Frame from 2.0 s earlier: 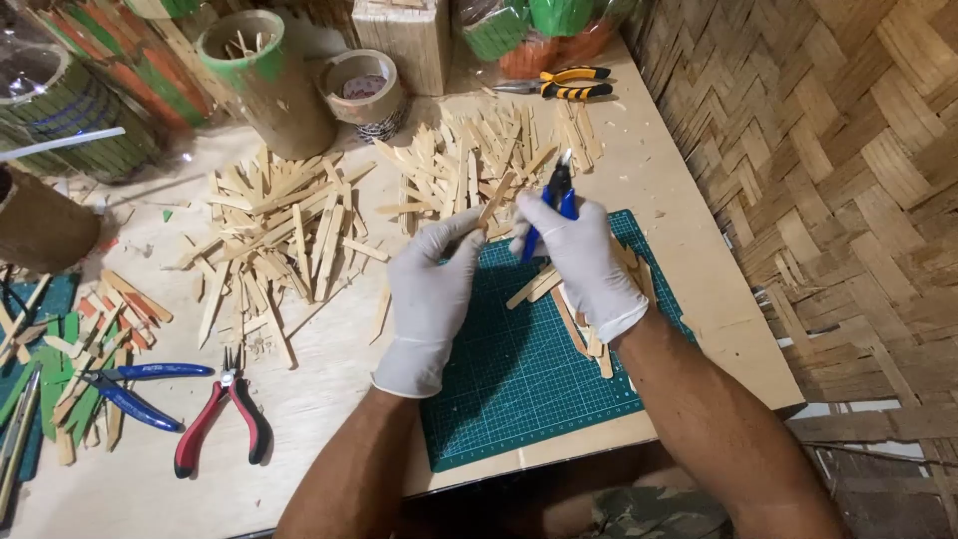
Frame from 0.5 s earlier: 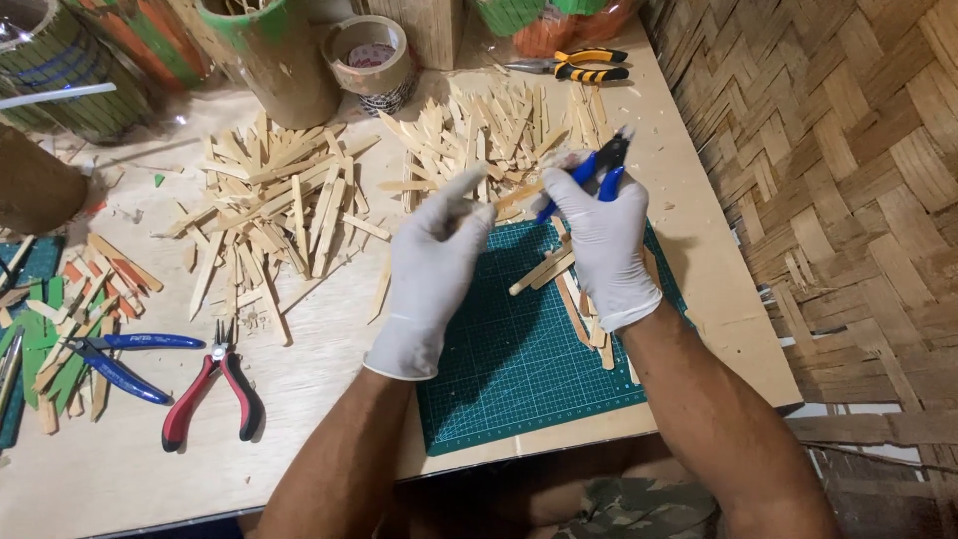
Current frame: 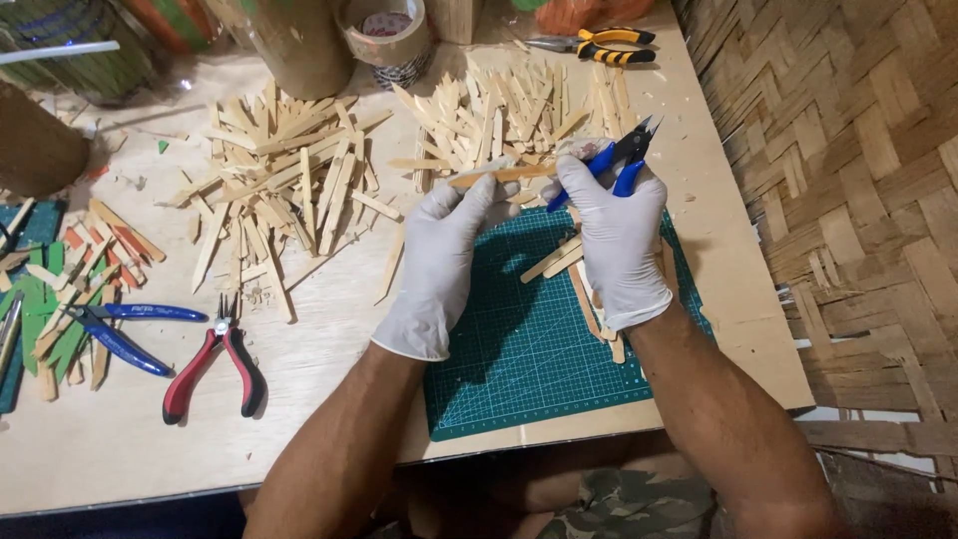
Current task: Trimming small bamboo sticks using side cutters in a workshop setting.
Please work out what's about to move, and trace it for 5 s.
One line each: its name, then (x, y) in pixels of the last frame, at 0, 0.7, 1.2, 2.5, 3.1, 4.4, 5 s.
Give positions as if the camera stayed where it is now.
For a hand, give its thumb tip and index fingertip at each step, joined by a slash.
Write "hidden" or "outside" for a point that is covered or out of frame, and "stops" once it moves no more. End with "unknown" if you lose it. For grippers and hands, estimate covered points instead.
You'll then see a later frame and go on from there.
blue-handled side cutters: (626, 156) (544, 185) (527, 202) (524, 210) (527, 211) (629, 129) (649, 128)
notched flat bamboo stick: (506, 175) (490, 157) (499, 144) (508, 154) (513, 154) (542, 165) (546, 160)
left hand: (491, 179)/(496, 191) (493, 190)/(495, 189) (493, 188)/(491, 161) (494, 203)/(495, 178) (501, 205)/(498, 176) (528, 214)/(517, 180) (507, 199)/(502, 178)
right hand: (558, 159)/(572, 148) (495, 199)/(507, 219) (506, 209)/(512, 202) (506, 216)/(509, 210) (511, 204)/(533, 235) (573, 139)/(585, 141) (590, 122)/(603, 133)

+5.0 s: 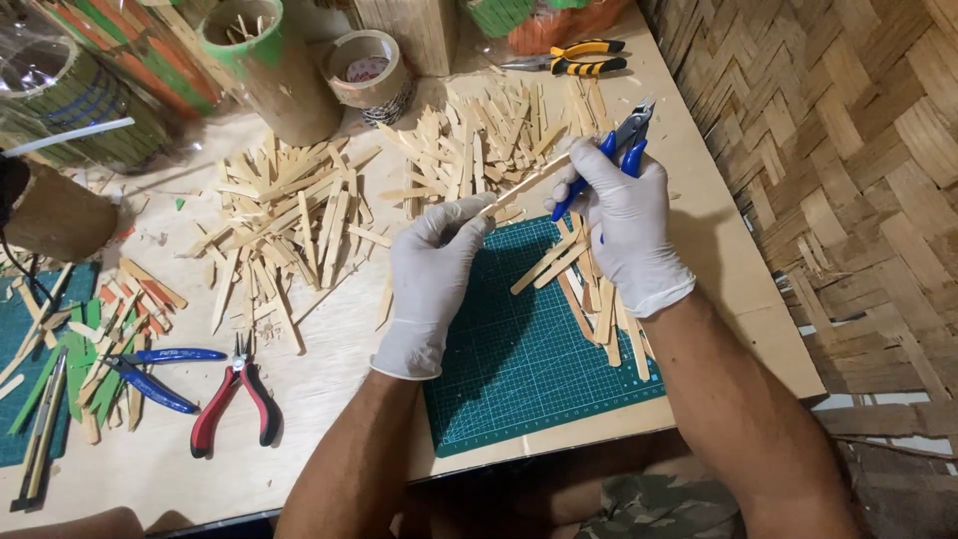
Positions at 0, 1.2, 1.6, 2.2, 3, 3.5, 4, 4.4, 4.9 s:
blue-handled side cutters: (623, 144) (590, 173) (566, 180) (506, 232) stops
notched flat bamboo stick: (528, 183) (518, 205) (497, 209) (480, 198) stops
left hand: (496, 222)/(489, 203) (501, 234)/(502, 204) (494, 231)/(495, 211) (476, 219)/(474, 202) stops
right hand: (565, 143)/(580, 153) (530, 186)/(539, 188) (516, 193)/(519, 194) (490, 224)/(501, 251) (496, 232)/(503, 250) (499, 235)/(500, 232) (505, 236)/(503, 245) (498, 228)/(512, 249) (499, 228)/(518, 247)

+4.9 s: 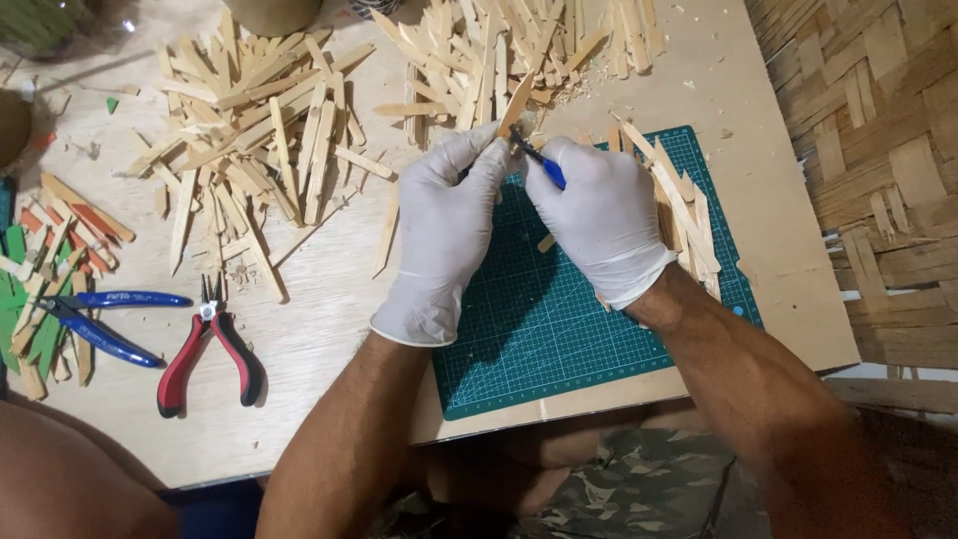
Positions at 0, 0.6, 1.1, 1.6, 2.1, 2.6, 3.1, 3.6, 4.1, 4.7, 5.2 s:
blue-handled side cutters: (542, 162) (584, 132) (590, 145) (579, 121) (556, 150) (546, 161) (543, 164) stops
notched flat bamboo stick: (512, 114) (511, 111) (535, 144) (528, 68) (513, 72) (520, 82) stops
left hand: (508, 144)/(507, 120) (512, 136)/(499, 98) (497, 131)/(525, 121) (544, 150)/(533, 127) (503, 138)/(495, 122) (504, 140)/(498, 118) stops
right hand: (525, 155)/(547, 180) (543, 124)/(559, 117) (577, 130)/(560, 114) (505, 146)/(531, 156) (533, 153)/(531, 148) (535, 164)/(528, 156) (533, 173)/(528, 145) (537, 172)/(526, 154) (522, 161)/(525, 176) stops

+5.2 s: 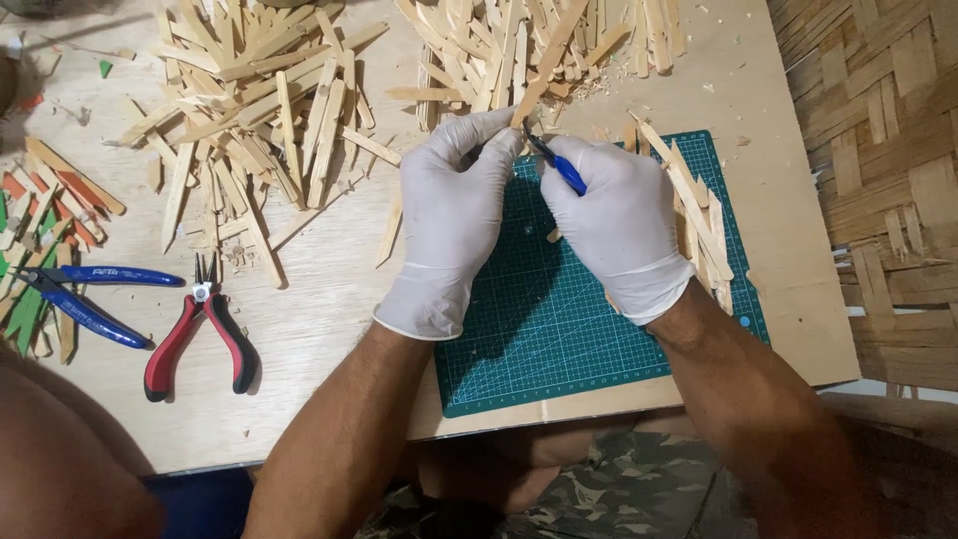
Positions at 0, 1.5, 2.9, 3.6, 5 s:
blue-handled side cutters: (555, 162) (548, 158) (667, 81) (716, 56) (570, 146)
notched flat bamboo stick: (546, 67) (533, 60) (593, 106) (570, 116) (522, 98)
left hand: (516, 136)/(512, 112) (511, 134)/(507, 113) (562, 130)/(558, 161) (566, 160)/(555, 115) (522, 129)/(524, 98)
right hand: (544, 154)/(540, 164) (539, 153)/(559, 178) (595, 108)/(607, 110) (646, 54)/(654, 62) (549, 148)/(548, 144)

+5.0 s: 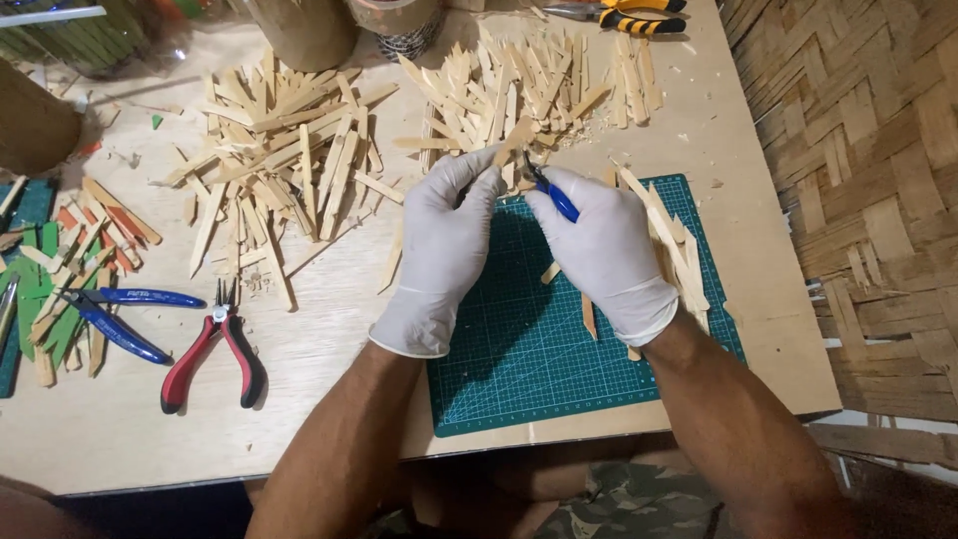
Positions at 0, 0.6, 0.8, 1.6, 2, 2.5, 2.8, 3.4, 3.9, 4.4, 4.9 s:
right hand: (531, 192)/(531, 189) (534, 192)/(535, 190) (532, 190)/(536, 198) (528, 184)/(536, 201) (529, 180)/(537, 209) (529, 178)/(539, 210) (526, 181)/(542, 221) (524, 183)/(540, 224) (523, 188)/(539, 216) stops

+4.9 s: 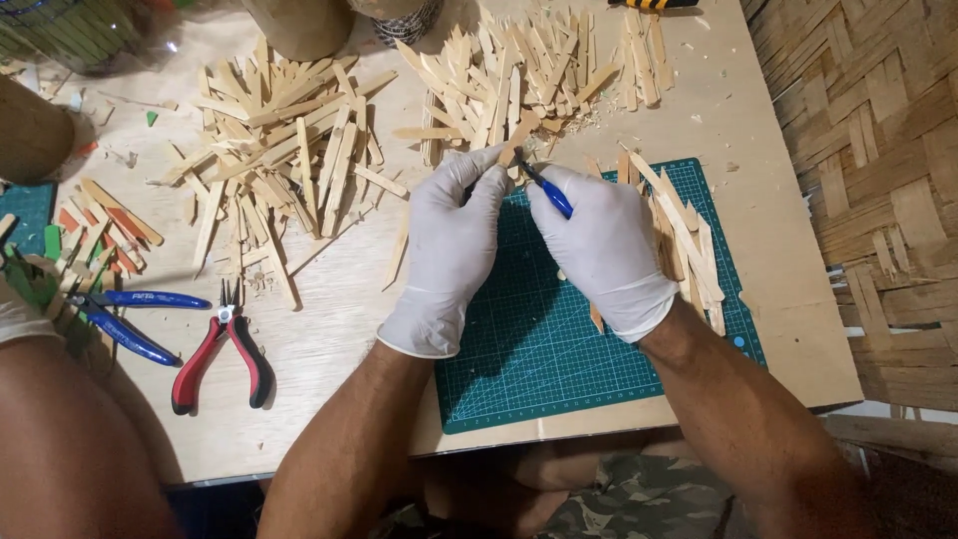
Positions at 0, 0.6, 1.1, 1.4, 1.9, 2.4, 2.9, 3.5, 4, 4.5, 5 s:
blue-handled side cutters: (543, 184) (545, 185) (550, 183) (548, 179) (585, 154) (637, 116) (622, 127) (586, 154) (620, 126) (599, 140) (580, 150)
notched flat bamboo stick: (510, 150) (514, 151) (518, 152) (517, 148) (514, 146) (549, 158) (531, 166) (505, 181) (494, 145) (480, 161) (491, 111)
left hand: (506, 176)/(514, 148) (507, 176)/(516, 149) (519, 176)/(516, 147) (518, 176)/(515, 147) (517, 171)/(510, 139) (537, 173)/(530, 127) (534, 178)/(540, 120) (504, 188)/(507, 174) (497, 164)/(425, 70) (563, 170)/(544, 145) (519, 168)/(511, 143)
right hand: (526, 180)/(539, 205) (527, 179)/(543, 204) (530, 173)/(554, 204) (531, 172)/(554, 200) (540, 161)/(548, 169) (575, 138)/(583, 124) (559, 159)/(571, 142) (531, 181)/(539, 169) (561, 156)/(573, 132) (540, 150)/(548, 149) (529, 152)/(534, 161)

